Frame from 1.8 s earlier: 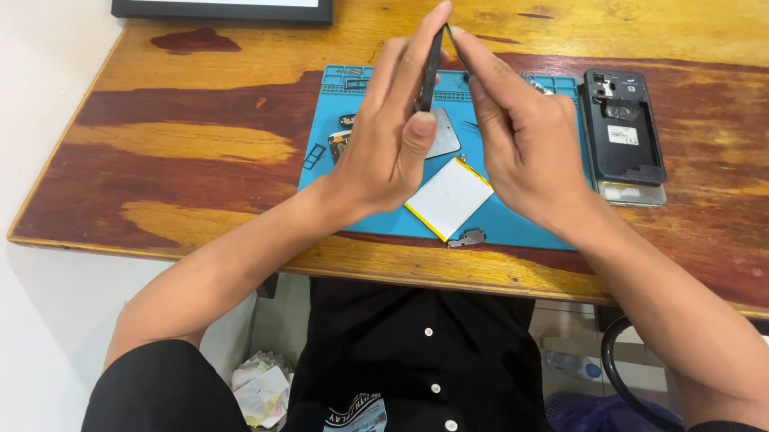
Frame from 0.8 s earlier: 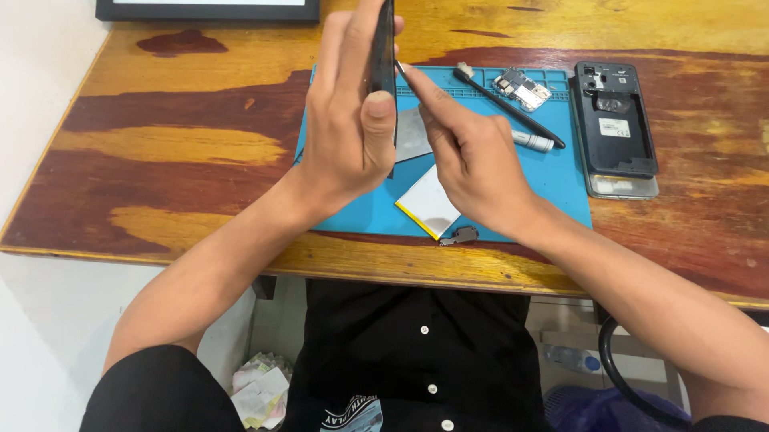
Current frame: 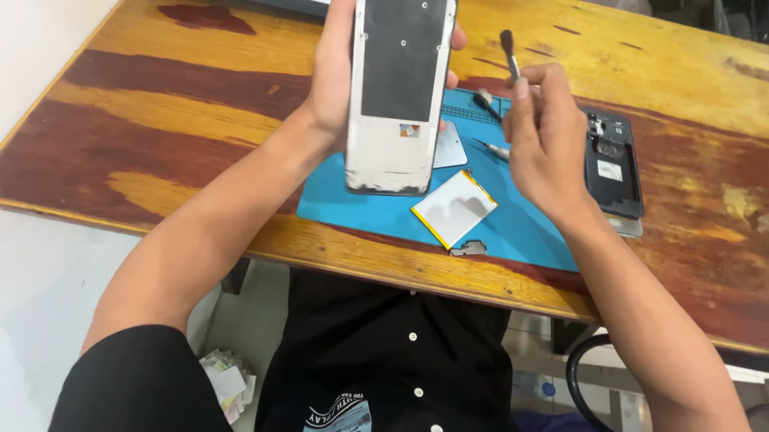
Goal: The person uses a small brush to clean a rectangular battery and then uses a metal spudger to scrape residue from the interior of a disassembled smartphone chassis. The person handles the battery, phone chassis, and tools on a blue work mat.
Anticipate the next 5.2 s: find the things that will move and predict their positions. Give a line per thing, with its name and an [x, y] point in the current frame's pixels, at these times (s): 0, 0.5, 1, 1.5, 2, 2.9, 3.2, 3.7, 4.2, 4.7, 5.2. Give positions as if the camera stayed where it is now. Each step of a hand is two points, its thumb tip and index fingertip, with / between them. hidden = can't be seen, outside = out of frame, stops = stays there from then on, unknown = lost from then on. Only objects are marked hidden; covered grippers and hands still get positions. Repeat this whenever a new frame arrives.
smartphone chassis frame: [398, 82] [397, 105] [399, 67] [386, 56] [379, 50] [413, 46] [379, 54] [385, 68] [392, 79] [395, 82] [400, 87]
metal spudger: [517, 78] [494, 104] [506, 124] [491, 148] [489, 155] hidden hidden hidden hidden hidden hidden
left hand: outside/[444, 30] outside/[489, 0] outside outside outside outside outside outside outside/[442, 6] [392, 4]/[410, 41] [418, 23]/[428, 17]
right hand: [518, 83]/[514, 88] [490, 104]/[488, 99] [502, 129]/[503, 124] [491, 151]/[481, 134] [492, 154]/[481, 138] [443, 174]/[460, 124] [435, 181]/[440, 126] [435, 181]/[444, 136] [452, 180]/[450, 133] [456, 178]/[447, 137] [461, 177]/[450, 136]

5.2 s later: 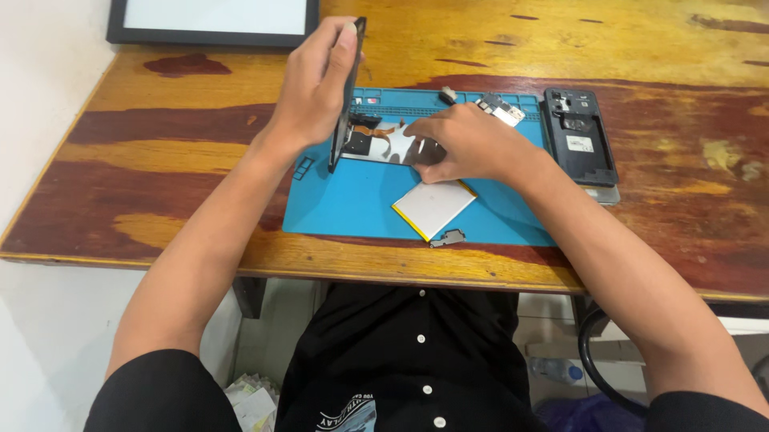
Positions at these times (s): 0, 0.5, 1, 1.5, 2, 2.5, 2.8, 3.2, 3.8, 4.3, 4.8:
smartphone chassis frame: [347, 96] [361, 92] [320, 59] [318, 61] [326, 65] [366, 87] [355, 89] [341, 75] [349, 86] [357, 89] [361, 92]
small black speaker module: [364, 120] [364, 120] [364, 120] [375, 118] [395, 98] [419, 115] [412, 135] [388, 176] stops
phone motherboard: [500, 110] [500, 110] [500, 110] [500, 110] [500, 110] [500, 110] [500, 110] [500, 110] [499, 106] [501, 86] [457, 52]
left hand: [349, 36]/[364, 29] [387, 71]/[357, 48] outside outside [319, 2]/outside [355, 38]/[354, 29] [348, 35]/[350, 28] [328, 19]/[332, 17] [347, 33]/[347, 25] [360, 44]/[359, 38] [373, 60]/[364, 39]
right hand: [426, 172]/[411, 136] [420, 165]/[416, 142] [407, 161]/[409, 129] [379, 130]/[383, 109] [414, 101]/[414, 110] [435, 114]/[437, 126] [429, 133]/[428, 141] [401, 174]/[406, 168] [491, 117]/[506, 98] [509, 73]/[516, 55] [469, 61]/[473, 54]

